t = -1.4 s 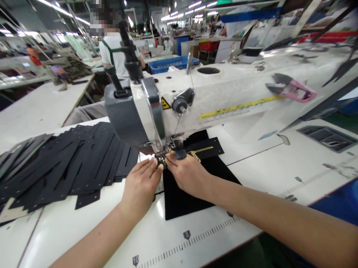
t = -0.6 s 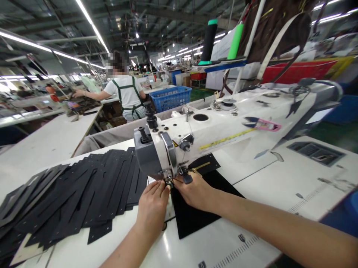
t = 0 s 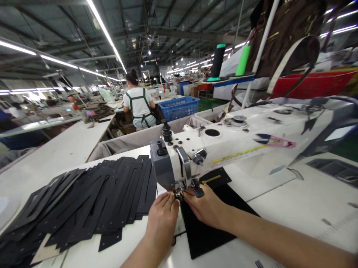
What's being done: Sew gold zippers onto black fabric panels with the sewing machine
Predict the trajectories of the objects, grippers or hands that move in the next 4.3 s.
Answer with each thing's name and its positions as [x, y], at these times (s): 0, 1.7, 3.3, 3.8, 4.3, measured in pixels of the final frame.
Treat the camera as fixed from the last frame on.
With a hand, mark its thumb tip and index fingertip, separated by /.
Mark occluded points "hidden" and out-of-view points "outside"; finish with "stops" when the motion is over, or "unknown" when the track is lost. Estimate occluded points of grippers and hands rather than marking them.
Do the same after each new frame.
black fabric panel with gold zipper: [213, 223] outside hidden hidden hidden

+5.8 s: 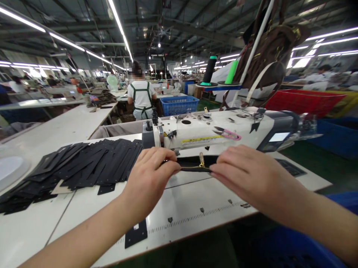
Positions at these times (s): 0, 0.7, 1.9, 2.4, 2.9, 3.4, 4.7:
black fabric panel with gold zipper: [196, 165] [195, 196] [193, 198] [191, 197] [189, 198] [192, 199] [193, 186]
black slotted zipper facing strip: [136, 220] [136, 220] [136, 220] [134, 198] [139, 207] [155, 210] [176, 190]
left hand: [174, 172]/[178, 174] [182, 227]/[170, 183] [170, 205]/[168, 202] [153, 243]/[152, 203] [134, 233]/[145, 210] [147, 198]/[157, 185] [154, 195]/[163, 189]
right hand: [211, 178]/[206, 182] [195, 169]/[199, 173] [180, 195]/[175, 180] [176, 196]/[170, 180] [173, 191]/[167, 178] [173, 196]/[165, 182] [173, 194]/[168, 175]

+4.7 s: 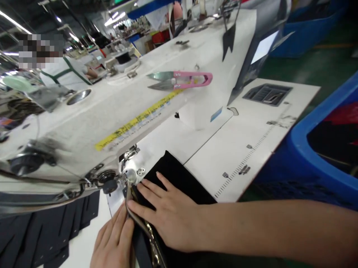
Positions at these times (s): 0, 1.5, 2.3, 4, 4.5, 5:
black fabric panel with gold zipper: [173, 190] [179, 212] [168, 196] [169, 179] [169, 187] [169, 191]
black slotted zipper facing strip: [143, 234] [150, 246] [146, 226] [138, 217] [147, 224] [147, 222]
left hand: [125, 237]/[137, 216] [130, 236]/[139, 211] [130, 213]/[136, 196] unknown
right hand: [147, 226]/[129, 202] [153, 221]/[127, 214] [145, 204]/[125, 195] [141, 205]/[129, 182] [139, 208]/[126, 193] [143, 209]/[126, 199]

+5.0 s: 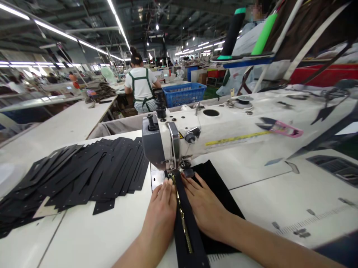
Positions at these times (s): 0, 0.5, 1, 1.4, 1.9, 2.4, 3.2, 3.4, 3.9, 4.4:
black fabric panel with gold zipper: [213, 201] [214, 202] [211, 198] [209, 196] [210, 202] [210, 195] [202, 180] [206, 179] [201, 176] [206, 178]
black slotted zipper facing strip: [184, 216] [185, 217] [184, 217] [180, 210] [181, 206] [181, 201] [177, 182] [175, 183] [177, 188] [179, 188]
left hand: [170, 199]/[176, 188] [171, 198]/[177, 187] [172, 195]/[178, 186] [167, 193]/[176, 184] [169, 207]/[178, 199] [170, 199]/[177, 193] [166, 189]/[175, 183] [168, 190]/[175, 182] [165, 202]/[178, 190] [169, 201]/[179, 189]
right hand: [183, 203]/[172, 186] [185, 202]/[173, 184] [183, 200]/[172, 183] [187, 222]/[176, 206] [194, 258]/[184, 249] [193, 241]/[184, 237] [184, 207]/[177, 204] [175, 196]/[176, 186] [179, 180]/[178, 179] unknown

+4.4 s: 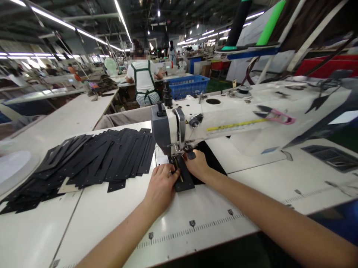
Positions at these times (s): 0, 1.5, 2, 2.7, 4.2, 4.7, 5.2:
black fabric panel with gold zipper: [206, 162] [201, 157] [200, 154] [199, 153] [203, 169] [206, 181] [207, 180]
black slotted zipper facing strip: [182, 171] [179, 163] [177, 162] [176, 161] hidden [201, 169] [199, 158]
left hand: [172, 181]/[182, 172] [174, 174]/[179, 172] [172, 170]/[177, 167] [171, 169]/[175, 167] [171, 166]/[180, 170] [201, 207]/[208, 192] [181, 174]/[185, 172]

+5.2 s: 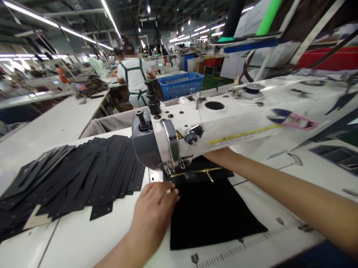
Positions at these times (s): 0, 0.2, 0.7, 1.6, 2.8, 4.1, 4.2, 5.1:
black fabric panel with gold zipper: [210, 203] [200, 199] [204, 201] [202, 206] [203, 202] [201, 197] [200, 198] [204, 258]
black slotted zipper facing strip: [199, 173] [200, 173] [201, 172] [203, 168] [200, 163] [198, 162] [196, 165] [198, 202]
left hand: [177, 196]/[182, 191] [167, 186]/[170, 185] [168, 186]/[173, 185] [167, 186]/[174, 182] [168, 180]/[171, 181] [164, 178]/[168, 180] [163, 183]/[169, 184] [189, 210]/[192, 204]
right hand: [194, 145]/[191, 140] [194, 197]/[192, 198] [177, 192]/[176, 188] [179, 186]/[172, 176] [179, 182]/[171, 176] [180, 177]/[174, 175] [192, 176]/[182, 168] [208, 208]/[221, 225]

